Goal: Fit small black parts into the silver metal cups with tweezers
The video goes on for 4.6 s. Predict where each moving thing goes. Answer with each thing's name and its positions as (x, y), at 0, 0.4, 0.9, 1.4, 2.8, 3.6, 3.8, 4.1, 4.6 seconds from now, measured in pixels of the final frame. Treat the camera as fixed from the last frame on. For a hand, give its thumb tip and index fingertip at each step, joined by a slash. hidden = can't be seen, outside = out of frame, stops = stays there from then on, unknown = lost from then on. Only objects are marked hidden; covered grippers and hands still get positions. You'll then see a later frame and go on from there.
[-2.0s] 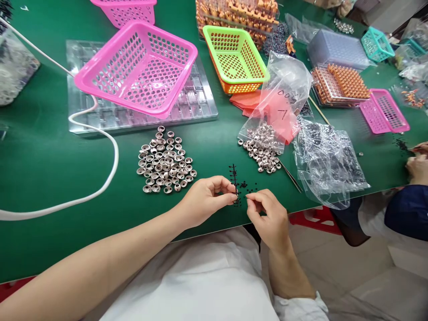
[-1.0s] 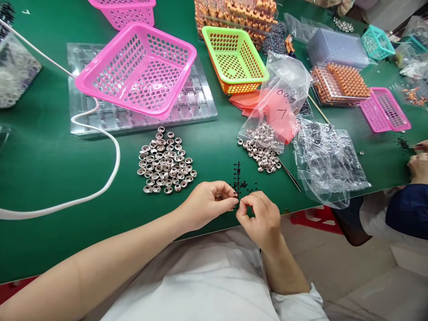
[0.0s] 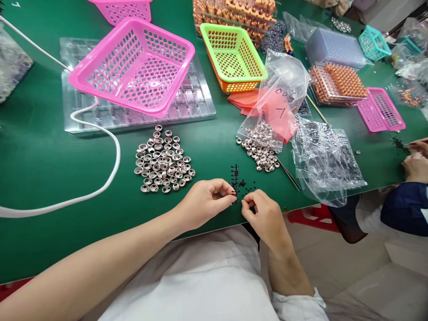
right hand: (248, 201)/(246, 206) (252, 201)/(246, 201) (245, 202)/(243, 207) (247, 196)/(242, 199) (246, 204)/(243, 207) (245, 198)/(240, 201) (251, 194)/(248, 198) (254, 199)/(250, 203) (256, 199)/(250, 200)

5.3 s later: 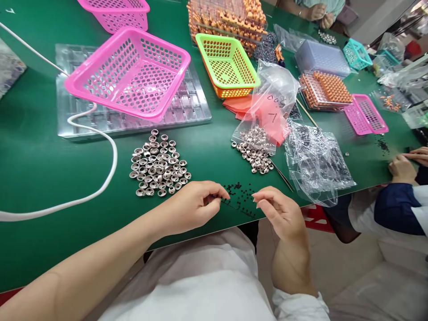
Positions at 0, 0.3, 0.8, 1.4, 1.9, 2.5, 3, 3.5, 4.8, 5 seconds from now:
black plastic sprue with small parts: (224, 200) (228, 207) (228, 210) (227, 220) (225, 218) (221, 219) (225, 215) (226, 214) (224, 216) (223, 215)
left hand: (218, 202)/(229, 203) (224, 203)/(234, 196) (235, 201)/(228, 200) (237, 210)/(231, 212) (231, 206)/(229, 212) (233, 206)/(226, 210) (235, 203)/(229, 205) (235, 202)/(231, 204) (231, 202)/(228, 206) (231, 201)/(227, 206)
right hand: (262, 201)/(254, 200) (237, 215)/(237, 221) (238, 205)/(236, 204) (242, 201)/(241, 204) (241, 200)/(239, 203) (256, 192)/(253, 195) (253, 189)/(247, 193) (252, 193)/(246, 190) (240, 197)/(235, 204) (240, 197)/(235, 204)

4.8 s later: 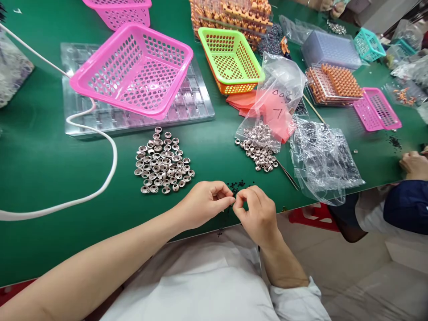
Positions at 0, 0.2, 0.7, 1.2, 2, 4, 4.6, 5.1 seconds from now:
black plastic sprue with small parts: (227, 214) (226, 213) (227, 210) (230, 208) (234, 202) (229, 198) stops
left hand: (235, 200)/(232, 204) (234, 199)/(230, 204) (235, 197)/(232, 199) (237, 197)/(232, 199) (239, 199)/(236, 199) (236, 197)/(232, 194) stops
right hand: (243, 195)/(239, 202) (243, 195)/(238, 202) (260, 185)/(258, 190) (261, 185)/(256, 186) (243, 196)/(242, 199) (255, 186)/(255, 185) (245, 178)/(246, 181) unknown

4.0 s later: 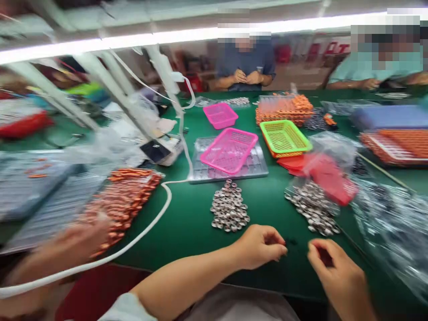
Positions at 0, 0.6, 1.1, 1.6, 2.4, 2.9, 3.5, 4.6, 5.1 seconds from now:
black plastic sprue with small parts: (281, 254) (281, 253) (280, 256) (279, 256) (398, 290) (333, 275) (282, 244) (287, 244) (288, 249)
left hand: (289, 256)/(284, 251) (294, 256)/(282, 249) (296, 260)/(283, 251) (295, 257)/(283, 252) (412, 280)/(413, 278) (340, 282)/(328, 279) (291, 251)/(276, 247) (290, 245)/(282, 246) (292, 251)/(285, 250)
right hand: (311, 249)/(310, 249) (297, 237)/(299, 242) unknown

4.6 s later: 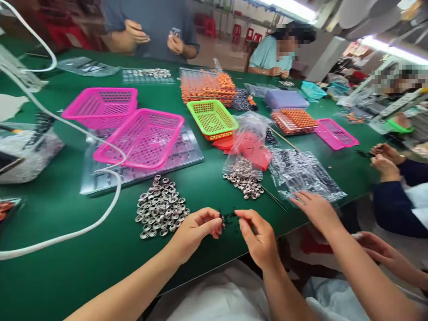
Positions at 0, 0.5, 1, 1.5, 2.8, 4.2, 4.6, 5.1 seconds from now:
left hand: (223, 220)/(219, 223) (226, 225)/(222, 226) (225, 228)/(222, 228) (221, 229)/(219, 231) (222, 226)/(219, 228) (222, 226)/(219, 227) (219, 229)/(217, 230) (221, 222)/(217, 225)
right hand: (241, 221)/(233, 215) (228, 227)/(228, 231) (230, 226)/(229, 232) (229, 227)/(224, 233) (241, 208)/(234, 209) (228, 225)/(225, 231) (230, 221)/(226, 228) (243, 213)/(239, 215)

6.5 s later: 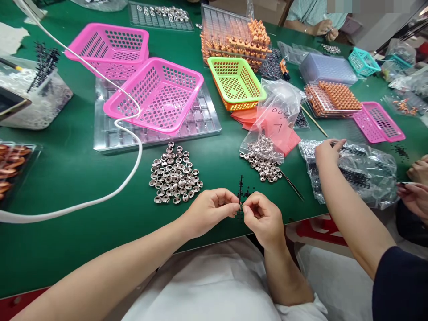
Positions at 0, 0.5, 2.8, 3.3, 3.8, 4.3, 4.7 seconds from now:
black plastic sprue with small parts: (241, 196) (239, 200) (220, 177) (223, 179) (224, 180) (230, 187) (234, 190)
left hand: (243, 209)/(239, 208) (238, 208)/(234, 211) (223, 182)/(218, 184) (227, 186)/(221, 187) (228, 188)/(223, 189) (235, 194)/(229, 195) (238, 197)/(233, 200)

